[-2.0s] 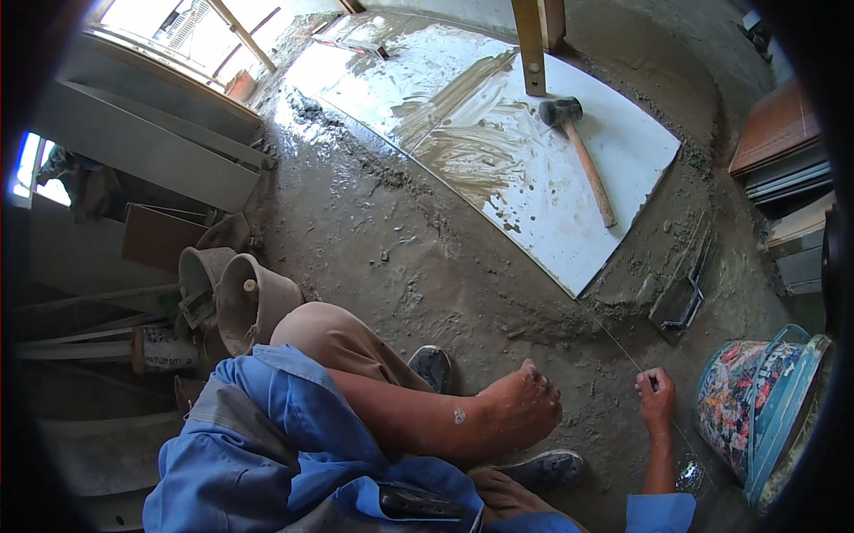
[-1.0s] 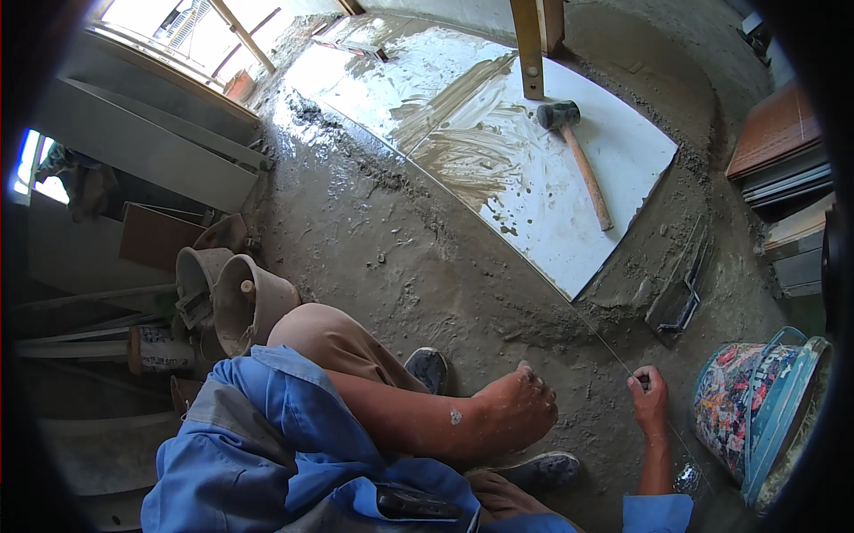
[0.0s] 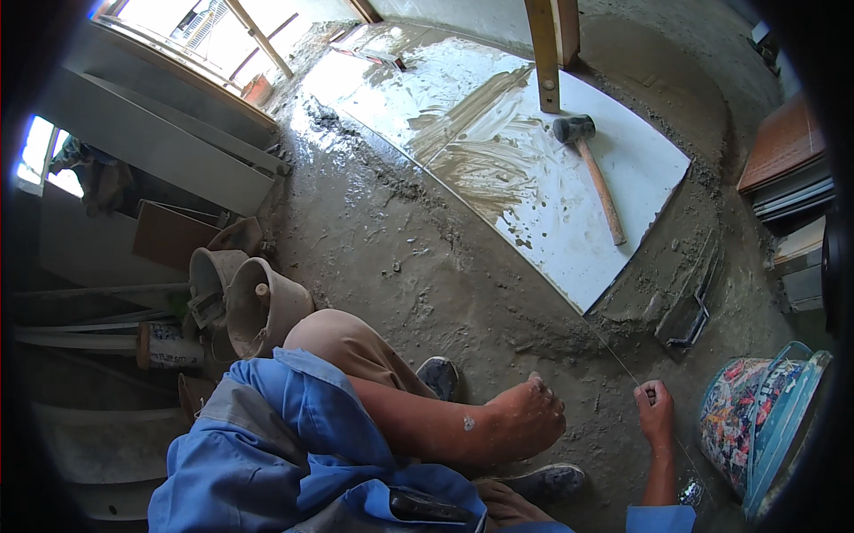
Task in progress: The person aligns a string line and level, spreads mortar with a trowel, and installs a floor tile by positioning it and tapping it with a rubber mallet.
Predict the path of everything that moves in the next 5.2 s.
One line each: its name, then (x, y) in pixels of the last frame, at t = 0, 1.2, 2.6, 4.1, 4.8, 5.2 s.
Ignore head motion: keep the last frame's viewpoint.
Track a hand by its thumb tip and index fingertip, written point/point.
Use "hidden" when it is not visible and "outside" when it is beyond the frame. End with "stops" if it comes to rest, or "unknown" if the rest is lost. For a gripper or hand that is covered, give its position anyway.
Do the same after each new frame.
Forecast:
black rubber mallet with wooden handle: (587, 160) (587, 160) (587, 160) (665, 177) (654, 176) (647, 174)
thin string line: (617, 357) (615, 362) hidden (634, 382) stops
left hand: (535, 434)/(546, 415) (519, 444)/(546, 418) (613, 402)/(629, 378) (551, 321)/(571, 296) (548, 325)/(562, 305) (544, 335)/(562, 307)
right hand: (638, 390)/(643, 392) (631, 392)/(640, 390) (632, 238)/(637, 241) (664, 193)/(659, 201) (655, 196)/(651, 205) (648, 190)/(647, 199)

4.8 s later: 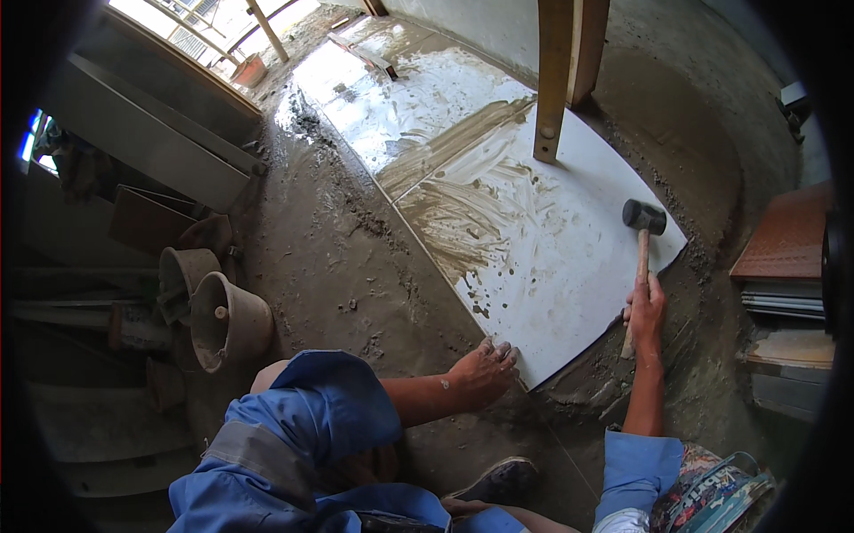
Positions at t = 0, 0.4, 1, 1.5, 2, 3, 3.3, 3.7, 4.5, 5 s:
black rubber mallet with wooden handle: (643, 256) (637, 250) (643, 239) (629, 242) (634, 229) (626, 220) (622, 222) (627, 221) (624, 269) (503, 313)
left hand: (494, 389)/(514, 369) (489, 398)/(513, 372) (490, 402)/(510, 375) (494, 407)/(516, 379) (491, 407)/(510, 378) (487, 349)/(497, 311) (529, 294)/(531, 242) (537, 269)/(513, 211) (396, 311)/(376, 294) (234, 325)/(237, 346)
right hand: (639, 276)/(632, 282) (633, 266)/(630, 271) (640, 258)/(634, 264) (627, 260)/(622, 270) (631, 243)/(631, 258) (611, 243)/(620, 251) (608, 248)/(617, 253) (617, 249)/(625, 247) (613, 324)/(622, 317) (514, 391)/(539, 406)

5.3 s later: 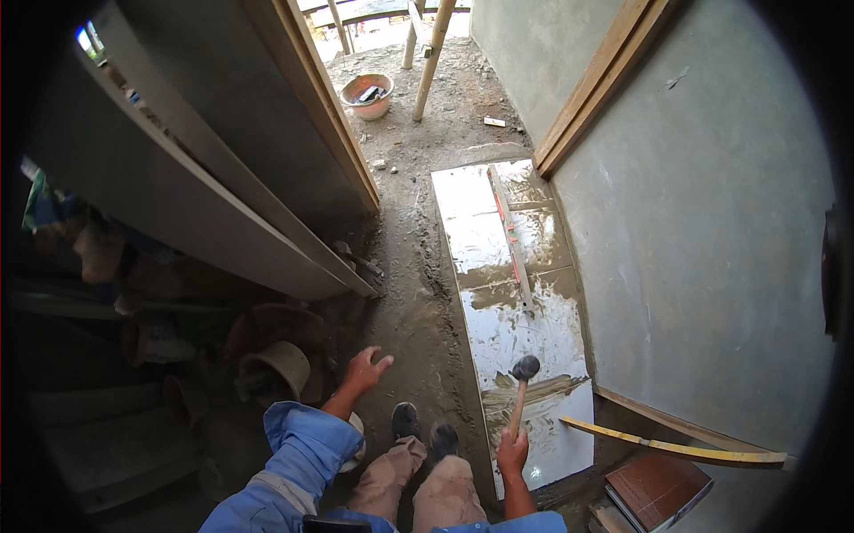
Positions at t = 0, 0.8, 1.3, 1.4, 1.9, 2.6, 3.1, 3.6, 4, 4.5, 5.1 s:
black rubber mallet with wooden handle: (520, 394) (481, 229) (501, 279) (506, 300) (502, 314) stops
left hand: (393, 362)/(378, 352) (391, 350)/(380, 351) (399, 350)/(389, 352) (399, 356)/(388, 358) (391, 437)/(381, 433) (369, 483)/(368, 485) (362, 453)/(360, 451) (337, 452)/(335, 452) (332, 468)/(330, 469) (349, 450)/(344, 444) (366, 494)/(361, 484)
right hand: (506, 430)/(510, 437) (477, 254)/(481, 266) (502, 314)/(509, 320) (506, 336)/(514, 341) (448, 354)/(454, 352) (356, 458)/(359, 442) (362, 459)/(371, 448) (364, 455)/(370, 450) (359, 434)/(370, 430) (410, 483)/(414, 486) outside

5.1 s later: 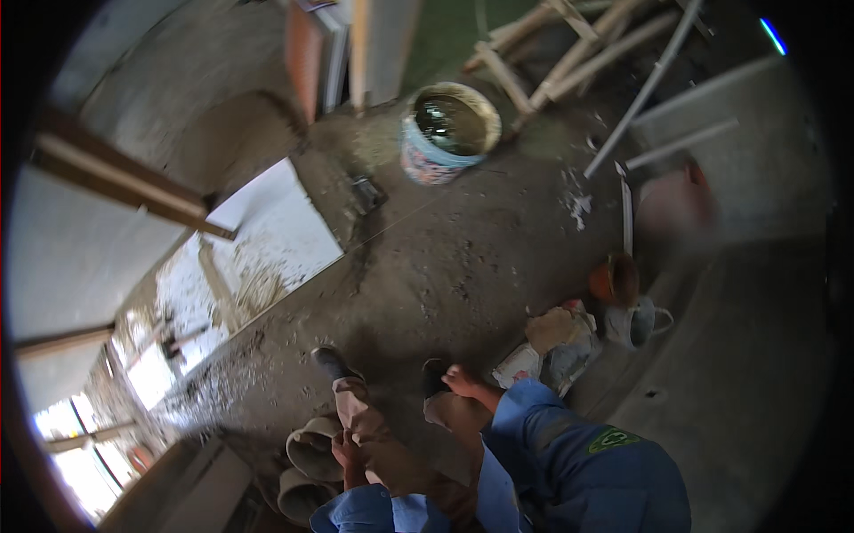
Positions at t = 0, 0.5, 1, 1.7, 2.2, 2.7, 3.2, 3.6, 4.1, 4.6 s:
rectangular steel finishing trowel: (363, 193) (363, 193) (343, 193) (345, 179) (428, 266) (227, 320) (138, 381) (100, 388) (80, 362) (86, 366)
left hand: (346, 428)/(345, 431) (386, 340)/(383, 340) (418, 268)/(421, 276) (402, 312)/(409, 316) (281, 445)/(284, 442) (217, 468)/(224, 465) unknown
right hand: (442, 385)/(445, 379) (445, 332)/(448, 329) (352, 214)/(362, 206) (359, 171)/(351, 178) (413, 247)/(418, 253) (243, 324)/(251, 305) (152, 384)/(154, 366) (111, 389)/(109, 377) (88, 362)/(88, 358) (95, 370)/(95, 364)

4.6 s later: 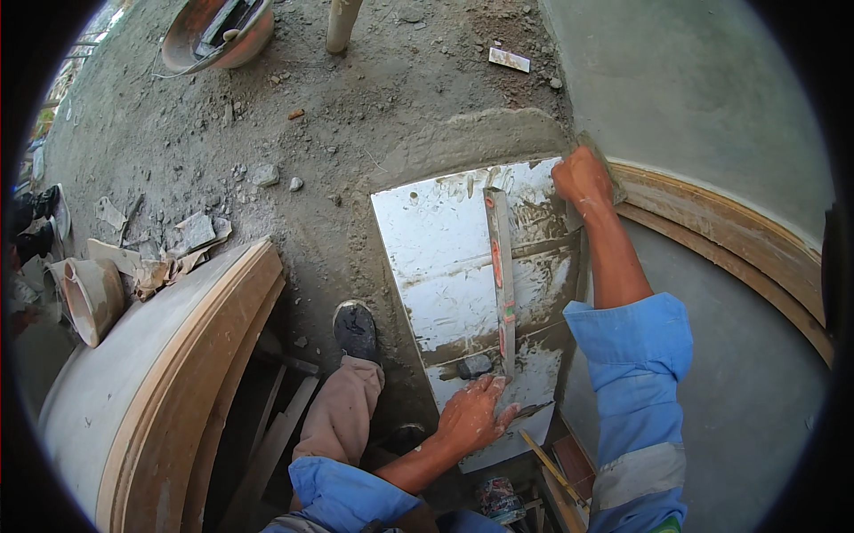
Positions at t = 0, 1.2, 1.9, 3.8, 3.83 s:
rectangular steel finishing trowel: (596, 169) (504, 214) (425, 236) (605, 136) (607, 136)
left hand: (515, 408)/(504, 380) (521, 435)/(518, 409) (521, 440)/(517, 412) (543, 400)/(531, 373) (542, 399)/(529, 372)
right hand: (563, 166)/(569, 170) (473, 207)/(478, 209) (400, 228)/(417, 237) (578, 148)/(581, 146) (576, 147)/(580, 146)

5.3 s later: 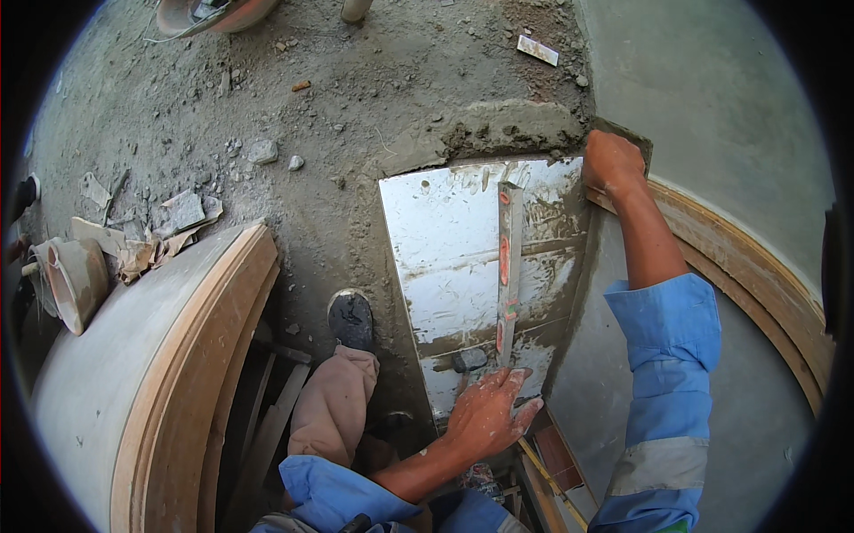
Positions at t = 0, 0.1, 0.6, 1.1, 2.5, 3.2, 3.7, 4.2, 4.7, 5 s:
rectangular steel finishing trowel: (623, 147) (599, 143) (627, 151) (640, 142) (374, 242) (476, 176) (540, 156) (480, 274) (332, 287) (321, 295)
left hand: (535, 402)/(523, 373) (532, 399)/(519, 369) (539, 402)/(526, 372) (538, 400)/(524, 368) (538, 413)/(536, 383) (533, 397)/(520, 372) (521, 399)/(508, 372) (506, 435)/(501, 410) (470, 454)/(469, 432) (459, 461)/(458, 436)
right hand: (596, 159)/(594, 156) (576, 152)/(575, 150) (603, 157)/(602, 152) (600, 145)/(597, 141) (359, 216)/(384, 234) (471, 227)/(489, 218) (543, 204)/(548, 196) (486, 322)/(495, 306) (327, 328)/(333, 306) (411, 375)/(415, 360)

